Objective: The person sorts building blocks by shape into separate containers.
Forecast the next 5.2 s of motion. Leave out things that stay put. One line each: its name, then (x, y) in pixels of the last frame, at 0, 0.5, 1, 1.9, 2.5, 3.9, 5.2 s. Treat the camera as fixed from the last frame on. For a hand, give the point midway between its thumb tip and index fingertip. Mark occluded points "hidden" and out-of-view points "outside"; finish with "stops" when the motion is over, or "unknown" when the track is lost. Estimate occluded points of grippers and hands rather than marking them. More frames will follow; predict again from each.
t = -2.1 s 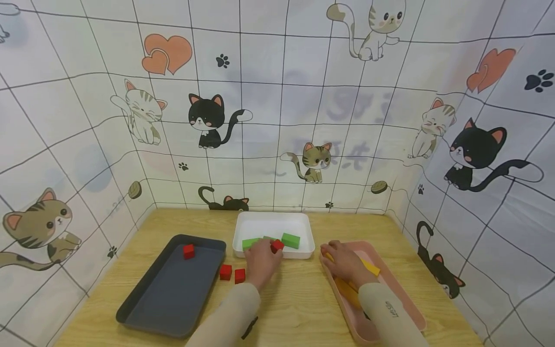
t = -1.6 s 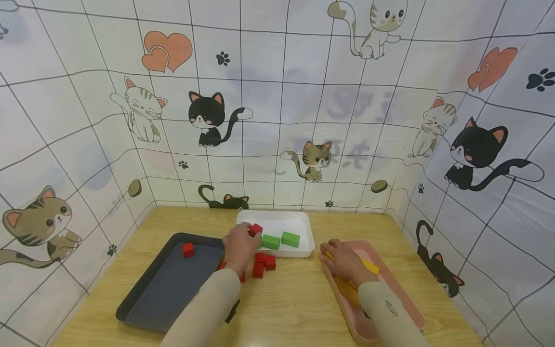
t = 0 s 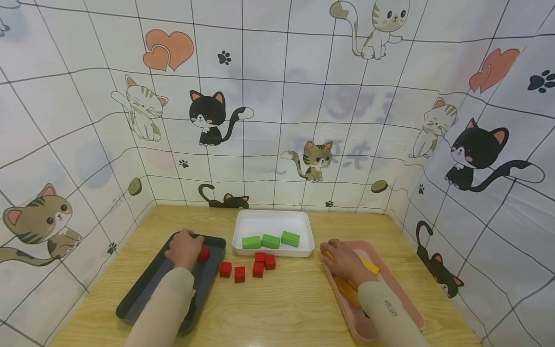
red cube: (258, 270) (258, 270) (258, 270) (258, 270) (258, 270) (259, 268) (250, 251)
left hand: (199, 237) (207, 233) (228, 231) (252, 248) (266, 262) (263, 265) (252, 253)

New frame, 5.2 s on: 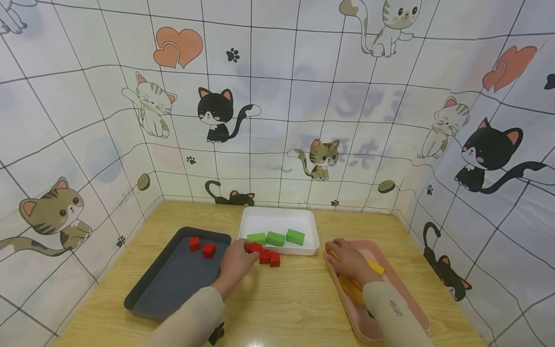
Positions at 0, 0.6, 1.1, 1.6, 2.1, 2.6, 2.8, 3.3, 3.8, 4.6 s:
red cube: (255, 248) (219, 236) (191, 235) (180, 244) (179, 251) (177, 257) stops
left hand: (257, 250) (220, 238) (191, 239) (181, 245) (189, 237) (209, 233) (219, 232) (246, 239) (267, 251) (273, 260)

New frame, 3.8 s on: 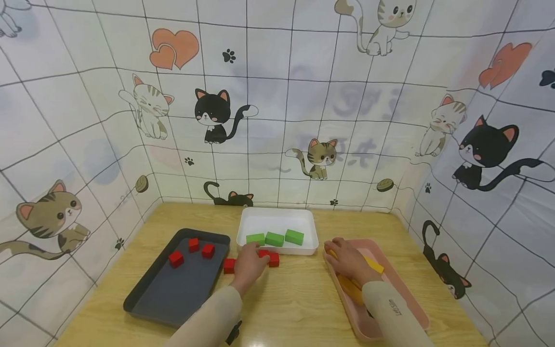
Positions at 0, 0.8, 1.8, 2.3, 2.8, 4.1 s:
red cube: (265, 254) (265, 254) (268, 259) (267, 256) (253, 247) (189, 244)
left hand: (266, 251) (272, 261) (275, 261) (273, 260) (258, 250) (196, 246)

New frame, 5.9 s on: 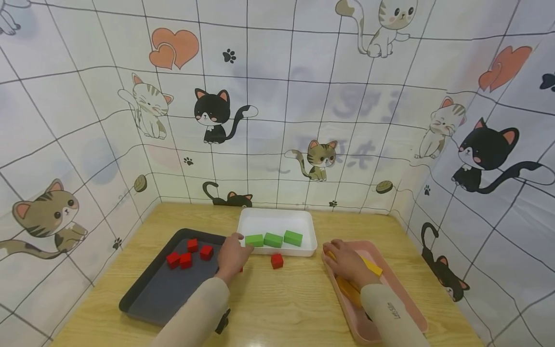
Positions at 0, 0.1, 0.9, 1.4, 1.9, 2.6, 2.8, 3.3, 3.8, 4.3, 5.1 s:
red cube: (277, 260) (277, 260) (277, 260) (277, 259) (277, 260) (280, 261) (281, 261) (277, 254) (268, 246) (247, 234) (215, 237)
left hand: (250, 244) (254, 245) (274, 257) (279, 259) (280, 262) (284, 266) (284, 265) (280, 258) (270, 248) (249, 236) (215, 240)

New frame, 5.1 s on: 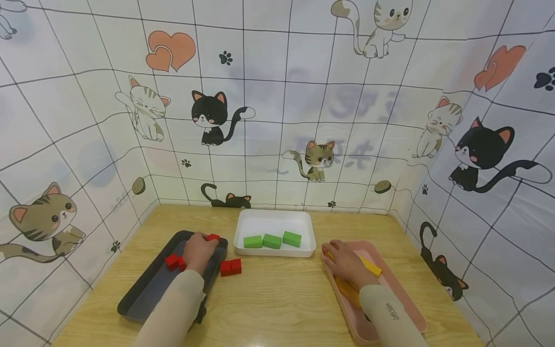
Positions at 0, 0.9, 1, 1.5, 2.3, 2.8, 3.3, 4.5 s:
left hand: (213, 241) (212, 237) (213, 237) (209, 235) (171, 260) (151, 283) (147, 293) (148, 299)
right hand: (327, 252) (326, 252) (326, 252) (326, 252) (300, 248) (263, 257) (241, 262) (232, 260)

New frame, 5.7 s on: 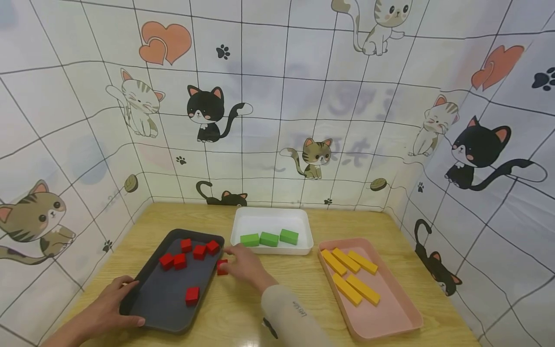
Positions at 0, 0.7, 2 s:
red cube: (222, 267) (222, 266) (223, 253)

